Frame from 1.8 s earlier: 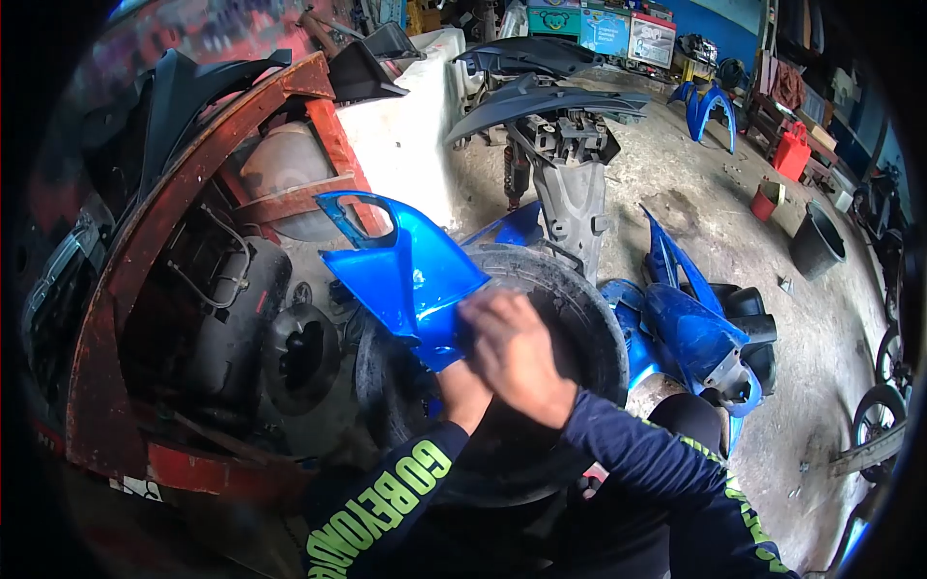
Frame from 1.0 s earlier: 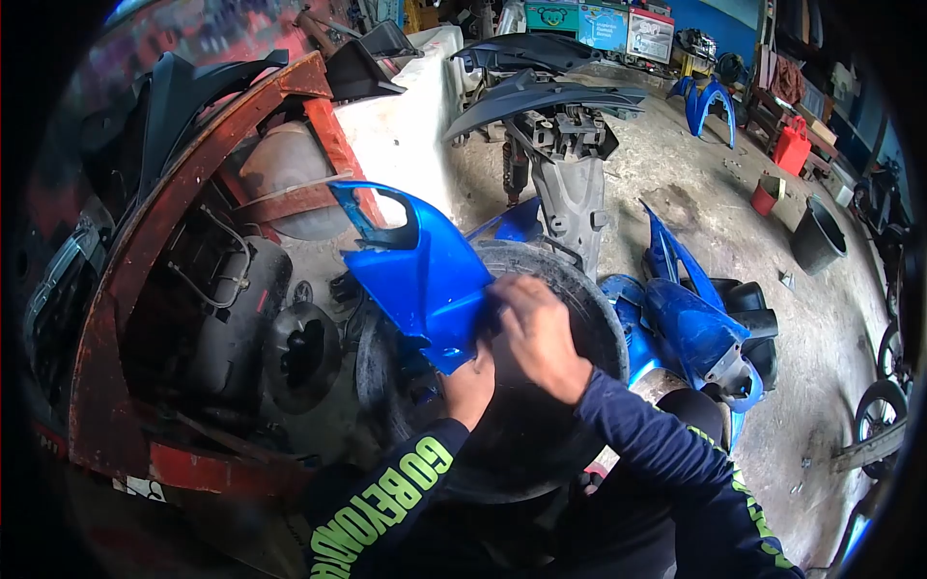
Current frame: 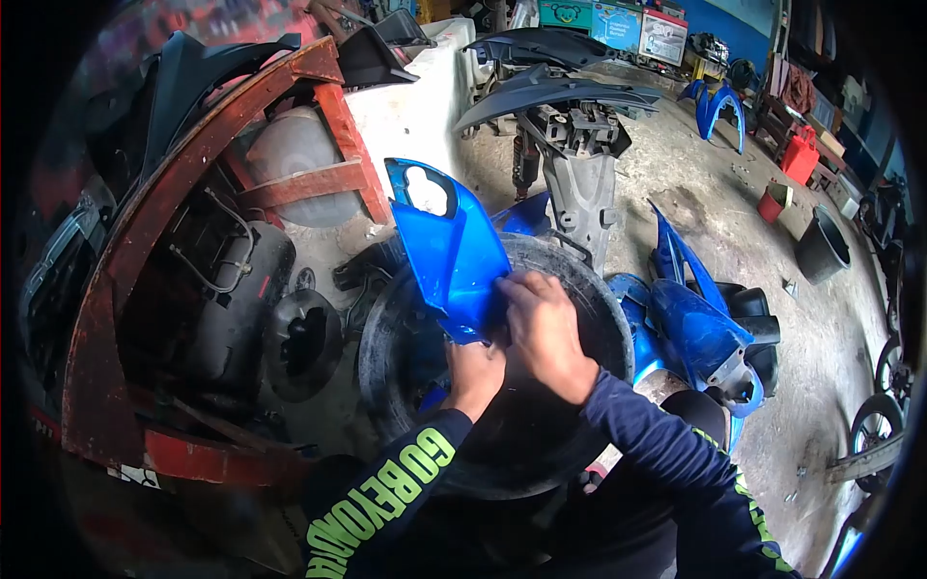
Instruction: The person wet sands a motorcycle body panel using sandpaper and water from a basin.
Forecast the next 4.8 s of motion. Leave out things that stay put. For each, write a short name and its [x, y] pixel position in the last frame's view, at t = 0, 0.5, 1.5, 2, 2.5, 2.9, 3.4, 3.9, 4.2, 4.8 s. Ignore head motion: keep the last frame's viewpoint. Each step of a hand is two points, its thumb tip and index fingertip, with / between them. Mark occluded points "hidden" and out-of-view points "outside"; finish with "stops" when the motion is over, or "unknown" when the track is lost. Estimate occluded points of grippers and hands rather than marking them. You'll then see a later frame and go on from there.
blue motorcycle body panel: [463, 279] [476, 290] [502, 303] [502, 305] [510, 317] [514, 325] [526, 328] stops
small grey sandpaper piece: [501, 300] [517, 260] [540, 247] [530, 259] [534, 252] [542, 244] [551, 236] [559, 227] hidden hidden
left hand: [508, 329]/[488, 304] [483, 338]/[489, 311] [489, 341]/[484, 344] [494, 345]/[484, 353] [497, 345]/[488, 347] [499, 349]/[488, 350] [500, 354]/[489, 357] [503, 358]/[495, 353] [504, 359]/[497, 356] [498, 353]/[490, 353]
right hand: [516, 307]/[503, 284] [512, 309]/[489, 277] [531, 287]/[520, 256] [528, 299]/[513, 267] [526, 297]/[509, 262] [527, 308]/[508, 276] [546, 278]/[533, 245] [551, 267]/[540, 231] [555, 276]/[545, 242] [524, 326]/[510, 294]

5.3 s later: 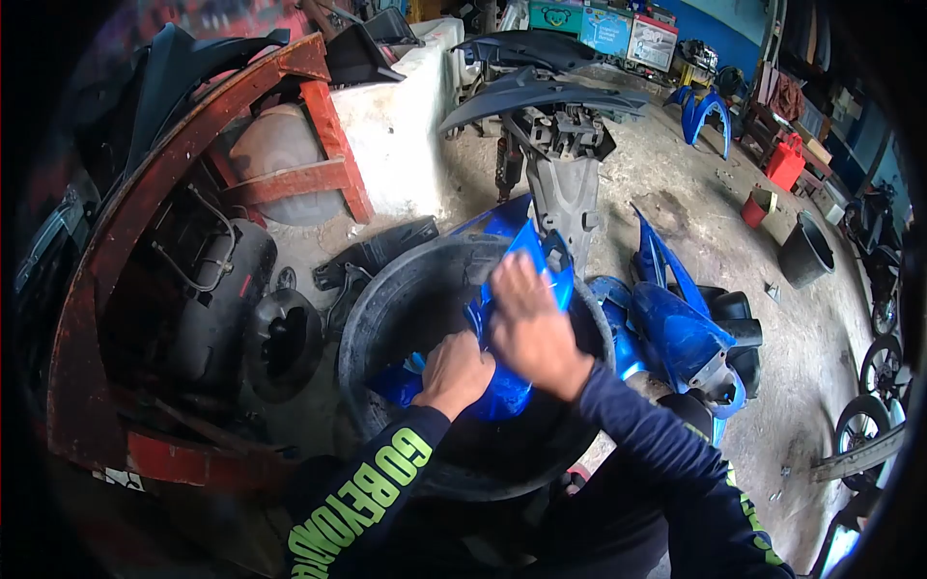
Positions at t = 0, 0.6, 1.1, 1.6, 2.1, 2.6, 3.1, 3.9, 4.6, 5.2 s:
right hand: [500, 319]/[498, 276] [500, 335]/[492, 295] [509, 321]/[498, 282] [510, 318]/[504, 275] [522, 296]/[515, 259] [518, 298]/[515, 257] [523, 294]/[518, 255] [515, 300]/[511, 260] [502, 315]/[498, 274] [510, 304]/[508, 262]

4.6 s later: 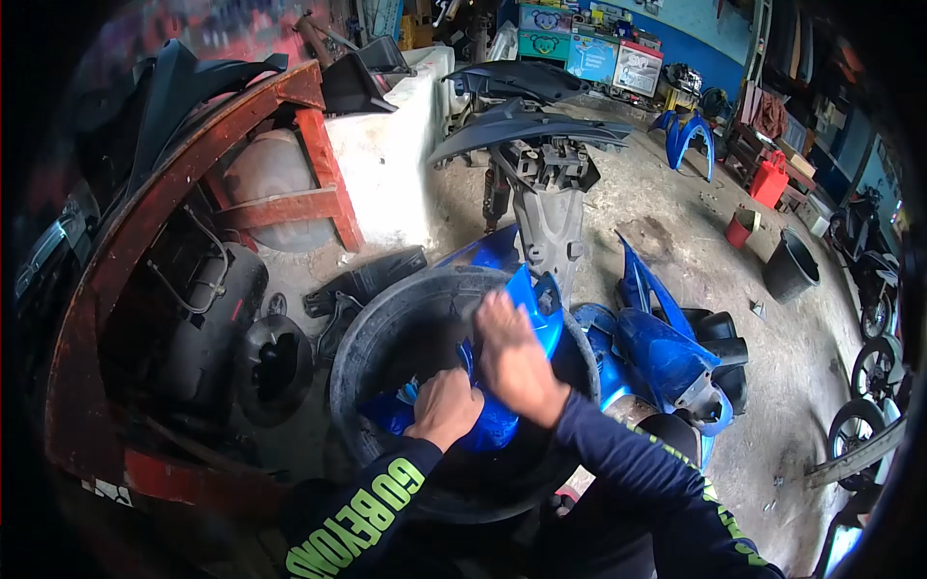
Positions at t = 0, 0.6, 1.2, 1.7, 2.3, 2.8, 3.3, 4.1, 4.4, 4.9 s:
small grey sandpaper piece: hidden hidden [504, 276] hidden hidden [504, 280] [503, 282] [507, 291] [512, 287] [491, 305]
right hand: [490, 345]/[486, 306] [497, 335]/[495, 294] [499, 316]/[492, 281] [497, 319]/[490, 283] [494, 330]/[485, 294] [496, 319]/[489, 284] [495, 322]/[490, 286] [500, 330]/[493, 297] [499, 322]/[491, 290] [488, 331]/[485, 302]

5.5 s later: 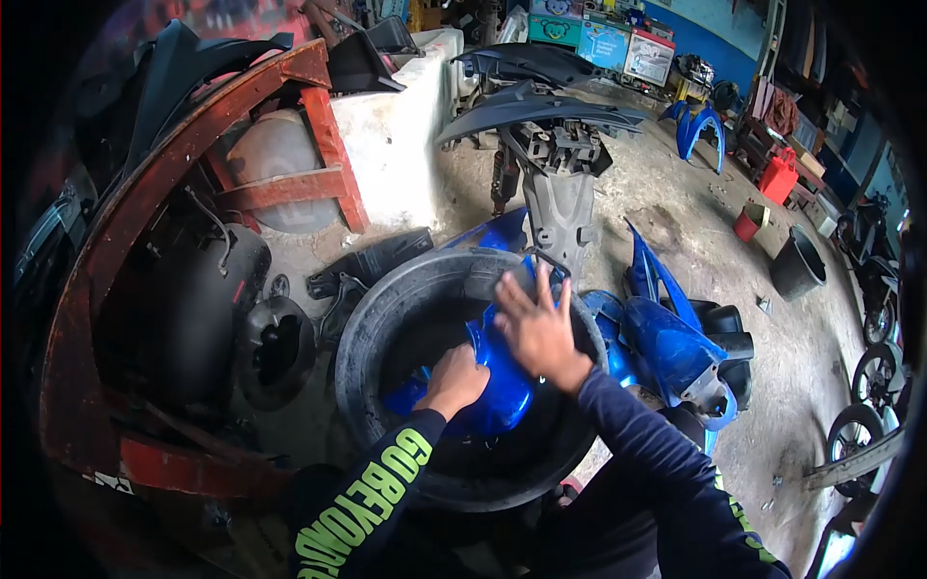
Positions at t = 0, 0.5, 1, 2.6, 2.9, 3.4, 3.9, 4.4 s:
blue motorcycle body panel: [501, 347] [504, 345] [505, 345] [466, 295] [483, 325] [472, 319] [456, 313] [472, 298]
small grey sandpaper piece: [519, 281] [528, 268] [531, 268] [539, 320] [464, 295] hidden hidden hidden
left hand: [478, 363]/[472, 359] [476, 367]/[470, 363] [472, 363]/[468, 361] [483, 347]/[476, 345] [491, 352]/[486, 343] [474, 312]/[473, 318] [453, 304]/[460, 306] [470, 320]/[471, 310]
right hand: [499, 321]/[503, 286] [507, 302]/[512, 268] [519, 312]/[516, 273] [530, 314]/[520, 315] [486, 305]/[464, 285] [478, 374]/[488, 299] [465, 402]/[476, 312] [478, 403]/[470, 310]

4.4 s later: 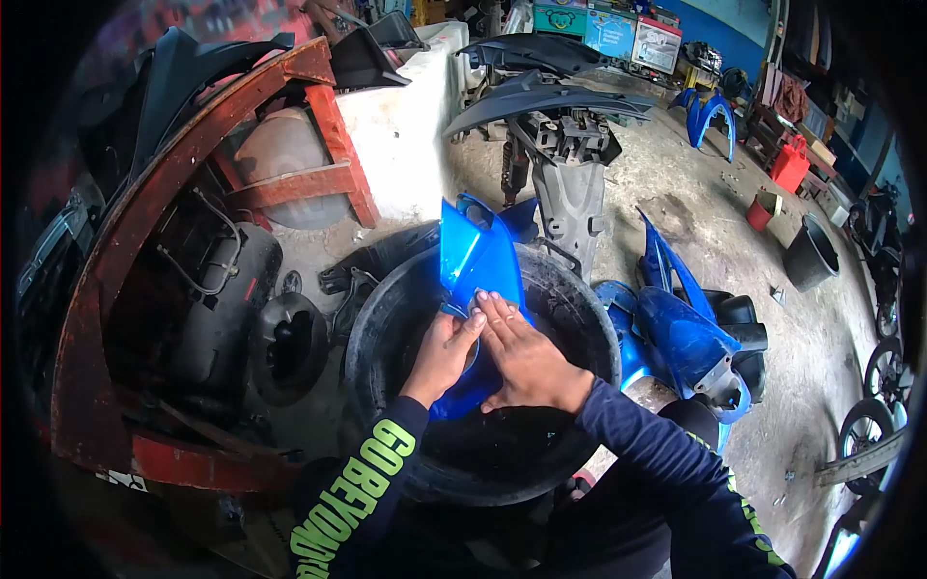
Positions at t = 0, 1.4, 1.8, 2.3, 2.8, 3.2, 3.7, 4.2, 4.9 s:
blue motorcycle body panel: [481, 289] [466, 300] [465, 302] [476, 292] [471, 282] [481, 274] [476, 280] [470, 278] [459, 292]
small grey sandpaper piece: hidden [507, 313] [506, 314] [493, 306] [505, 306] [488, 310] [505, 304] [511, 300] [496, 314]
left hand: [479, 312]/[480, 302] [459, 302]/[461, 298] [463, 308]/[466, 308] [494, 331]/[484, 329] [494, 336]/[476, 325] [502, 341]/[483, 323] [491, 332]/[479, 326] [490, 332]/[472, 325] [446, 294]/[453, 300]
right hand: [488, 395]/[479, 302] [515, 323]/[503, 294] [510, 319]/[501, 290] [515, 312]/[497, 288] [522, 309]/[504, 286] [512, 308]/[490, 287] [522, 303]/[502, 281] [520, 302]/[500, 279] [499, 347]/[479, 324]

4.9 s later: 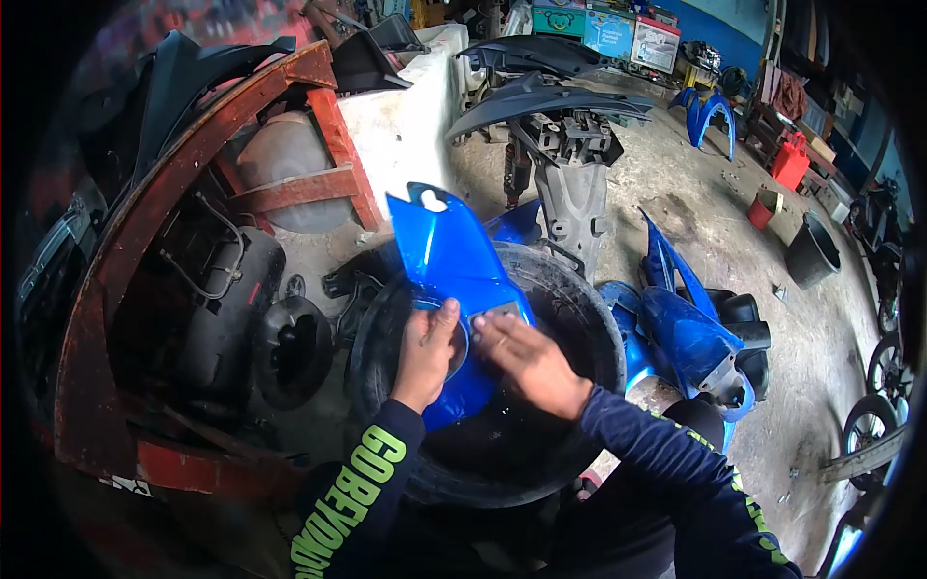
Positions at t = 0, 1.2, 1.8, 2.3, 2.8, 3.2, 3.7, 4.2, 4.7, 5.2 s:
small grey sandpaper piece: [501, 316] [491, 301] [495, 314] [510, 310] [510, 313] [501, 305] [501, 305] [502, 291] stops
right hand: [505, 348]/[484, 325] [509, 342]/[485, 313] [514, 336]/[495, 301] [515, 335]/[500, 294] [513, 336]/[501, 299] [511, 330]/[501, 304] [511, 333]/[502, 297] [512, 328]/[501, 289] stops

